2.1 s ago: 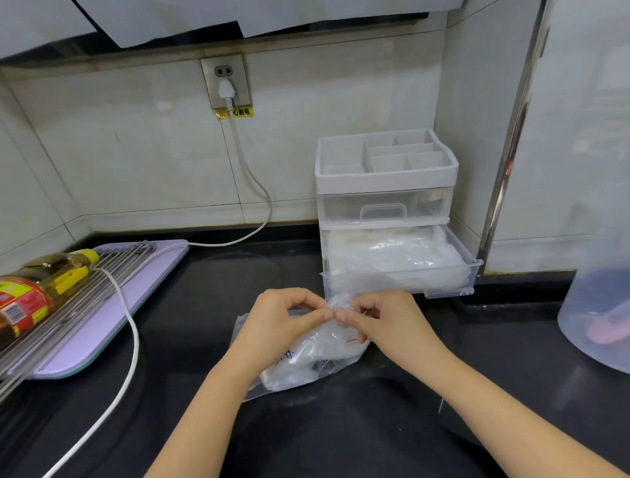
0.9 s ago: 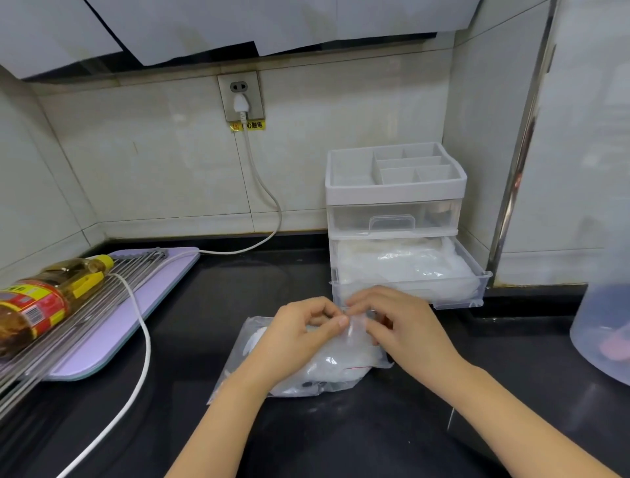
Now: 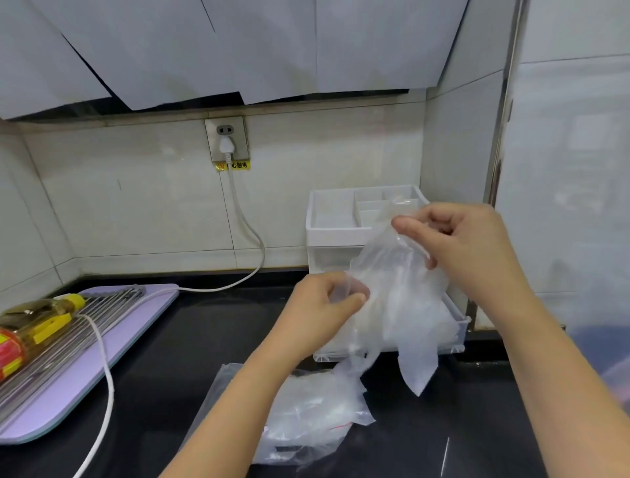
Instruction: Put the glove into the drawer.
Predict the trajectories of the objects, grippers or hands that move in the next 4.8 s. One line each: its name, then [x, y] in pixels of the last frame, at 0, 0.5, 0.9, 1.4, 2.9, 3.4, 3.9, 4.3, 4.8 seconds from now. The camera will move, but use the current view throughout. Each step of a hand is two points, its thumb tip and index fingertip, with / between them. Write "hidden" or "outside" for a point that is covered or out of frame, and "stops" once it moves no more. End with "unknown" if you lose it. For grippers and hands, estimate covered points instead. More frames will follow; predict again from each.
clear zip bag of gloves: [290, 414] [290, 414] [290, 414] [290, 414] [290, 414] [276, 415] [278, 415] [277, 420] [274, 421]
clear disposable glove: [396, 291] [397, 237] [392, 297] [378, 304] [382, 308] [382, 308] hidden hidden hidden
clear disposable glove: hidden hidden hidden hidden hidden [346, 395] [349, 396] [365, 379] [377, 330]
left hand: [365, 294]/[370, 290] [343, 237]/[350, 225] [360, 309]/[355, 309] [362, 315]/[363, 308] [334, 302]/[349, 281] [336, 384]/[324, 389] [309, 385]/[300, 407] [299, 388]/[304, 413] [300, 392]/[296, 413]
right hand: [395, 219]/[401, 236] [443, 243]/[449, 239] [450, 284]/[427, 302] [391, 309]/[384, 319] [388, 293]/[394, 300] [373, 392]/[332, 380] [358, 373]/[355, 381] [379, 344]/[361, 343] [404, 251]/[398, 248]

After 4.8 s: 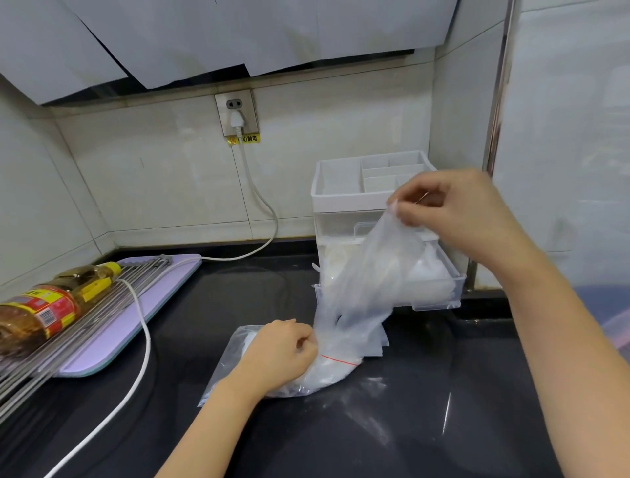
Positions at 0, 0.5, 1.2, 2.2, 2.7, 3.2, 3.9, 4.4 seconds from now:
clear disposable glove: [369, 281] [384, 236] [388, 252] [390, 258] [382, 272] [390, 269] [386, 267] [375, 263]
left hand: [306, 339]/[303, 357] [387, 295]/[342, 236] [365, 235]/[354, 242] [387, 277]/[385, 273] [378, 285]/[368, 272] [391, 257]/[366, 259] [387, 237]/[354, 246] [365, 225]/[354, 233]
right hand: [395, 209]/[389, 206] [382, 194]/[402, 225] [419, 235]/[445, 249] [398, 235]/[398, 228] [399, 270]/[386, 275] [417, 265]/[412, 275] [414, 265]/[409, 275] [400, 248]/[406, 259]

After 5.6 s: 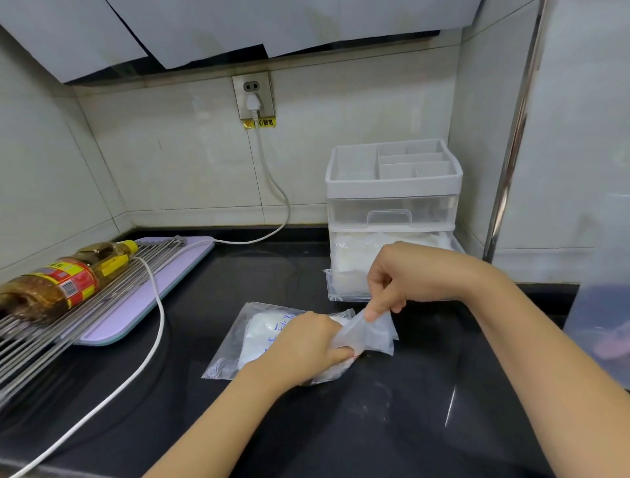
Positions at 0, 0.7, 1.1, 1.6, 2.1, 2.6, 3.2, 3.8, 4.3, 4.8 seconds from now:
clear zip bag of gloves: [281, 345] [283, 344] [294, 346] stops
clear disposable glove: [364, 333] [372, 304] [359, 296] [352, 297] [402, 236] [399, 226] [401, 239] [412, 251] [394, 259] [396, 252]
left hand: [356, 344]/[328, 348] [366, 307]/[359, 298] [337, 288]/[342, 298] [369, 315]/[363, 293] [352, 252]/[348, 255] [385, 241]/[383, 246] [360, 212]/[346, 213] [398, 271]/[393, 258] [387, 274]/[388, 254] [404, 273]/[383, 241]
right hand: [362, 317]/[387, 310] [348, 269]/[389, 283] [377, 290]/[332, 261] [346, 270]/[338, 278] [417, 160]/[421, 175] [441, 149]/[432, 191] [455, 215]/[457, 229] [436, 219]/[452, 209] [412, 260]/[399, 266] [417, 254]/[413, 250]

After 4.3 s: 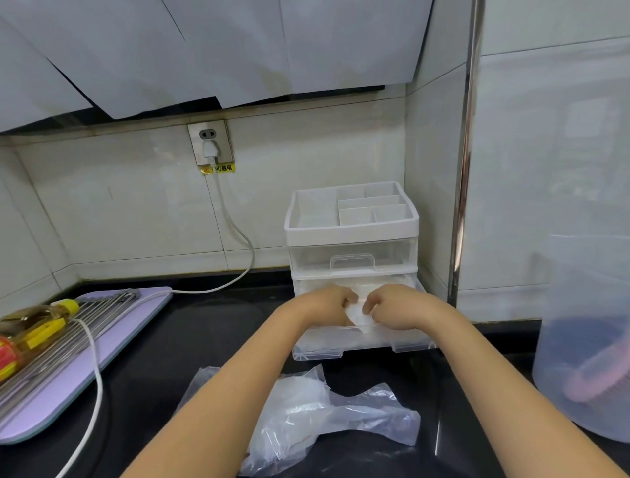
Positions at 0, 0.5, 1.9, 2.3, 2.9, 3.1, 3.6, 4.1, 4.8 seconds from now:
clear zip bag of gloves: [261, 419] [261, 419] [261, 419] [234, 422] [259, 417] stops
clear disposable glove: [369, 412] [369, 412] [369, 412] [349, 402] [340, 309] [330, 278] [360, 290] [370, 299] [359, 303]
left hand: [355, 323]/[354, 300] [371, 321]/[349, 286] [313, 322]/[314, 311] [344, 434]/[340, 381] [314, 286]/[322, 300] [323, 246]/[324, 265] [314, 241]/[312, 236] [355, 312]/[360, 308] [357, 312]/[348, 305]
right hand: [378, 307]/[366, 313] [383, 301]/[379, 294] [357, 390]/[356, 366] [348, 415]/[369, 415] [367, 322]/[355, 280] [361, 273]/[352, 247] [391, 256]/[401, 279] [379, 275]/[398, 270] [369, 314]/[382, 315]

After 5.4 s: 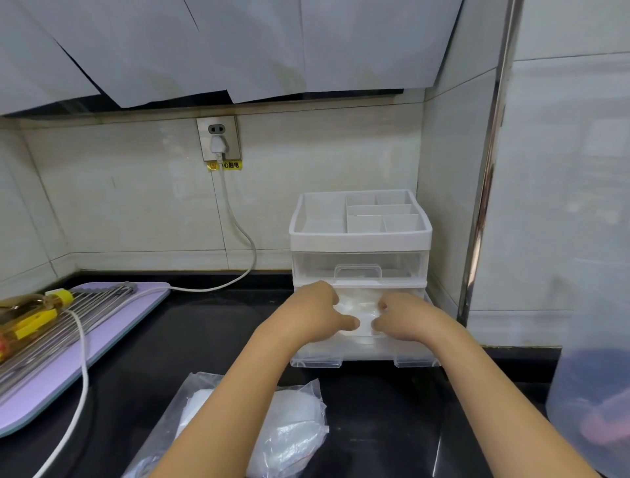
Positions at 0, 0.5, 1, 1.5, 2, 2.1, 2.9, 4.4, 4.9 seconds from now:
clear plastic middle drawer: [366, 338] [366, 338] [368, 333] [367, 333] [365, 324] [365, 324] [365, 316] [357, 302] [358, 298]
left hand: [359, 317]/[337, 297] [358, 339]/[342, 315] [333, 333]/[344, 320] [332, 319]/[326, 332] [319, 326]/[325, 285] [325, 325]/[338, 281] [328, 305]/[324, 312] [317, 289]/[290, 268] [309, 294]/[298, 283]
right hand: [380, 320]/[379, 316] [371, 305]/[382, 312] [433, 348]/[450, 325] [429, 342]/[445, 324] [419, 328]/[439, 317] [419, 328]/[439, 317] [411, 318]/[434, 314] [397, 284]/[422, 266] [390, 309]/[400, 321]

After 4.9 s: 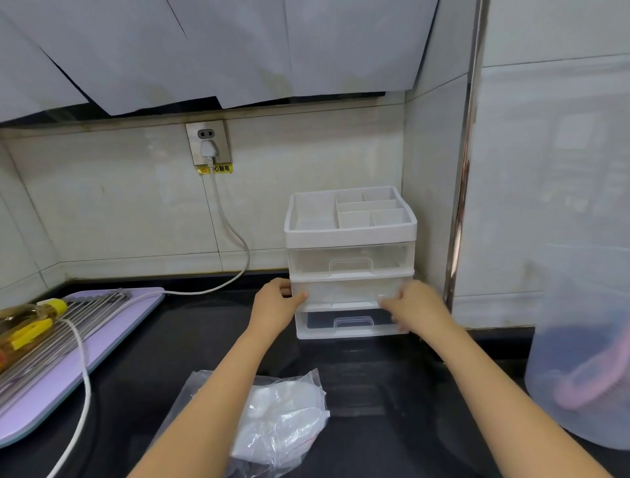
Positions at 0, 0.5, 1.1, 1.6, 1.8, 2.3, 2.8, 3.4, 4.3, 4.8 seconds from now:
clear zip bag of gloves: [252, 419] [252, 419] [252, 419] [252, 419] [252, 419] [237, 424] [233, 421] [233, 421] [213, 422] [213, 422]
clear plastic middle drawer: [351, 291] [322, 306] [322, 306] [322, 306] [322, 306] [322, 306] [322, 306] [322, 306] [322, 306] hidden
clear plastic bottom drawer: [352, 321] [350, 323] [355, 350] [358, 365] stops
clear disposable glove: hidden hidden hidden hidden hidden [293, 407] [288, 400] [284, 385] [346, 374] [361, 331]
left hand: [305, 290]/[293, 279] [306, 292]/[297, 282] [305, 291]/[295, 283] [288, 303]/[280, 291] [298, 353]/[298, 350] [296, 438]/[301, 405] [286, 394]/[282, 397] [290, 412]/[271, 405] [324, 358]/[330, 349] [347, 298]/[343, 301]
right hand: [383, 300]/[392, 310] [353, 315]/[349, 319] [357, 361]/[351, 359] [348, 387]/[342, 380] [319, 402]/[313, 397] [286, 411]/[291, 421] [278, 378]/[280, 386] [282, 358]/[277, 362] [374, 301]/[380, 306] [371, 294]/[373, 268]

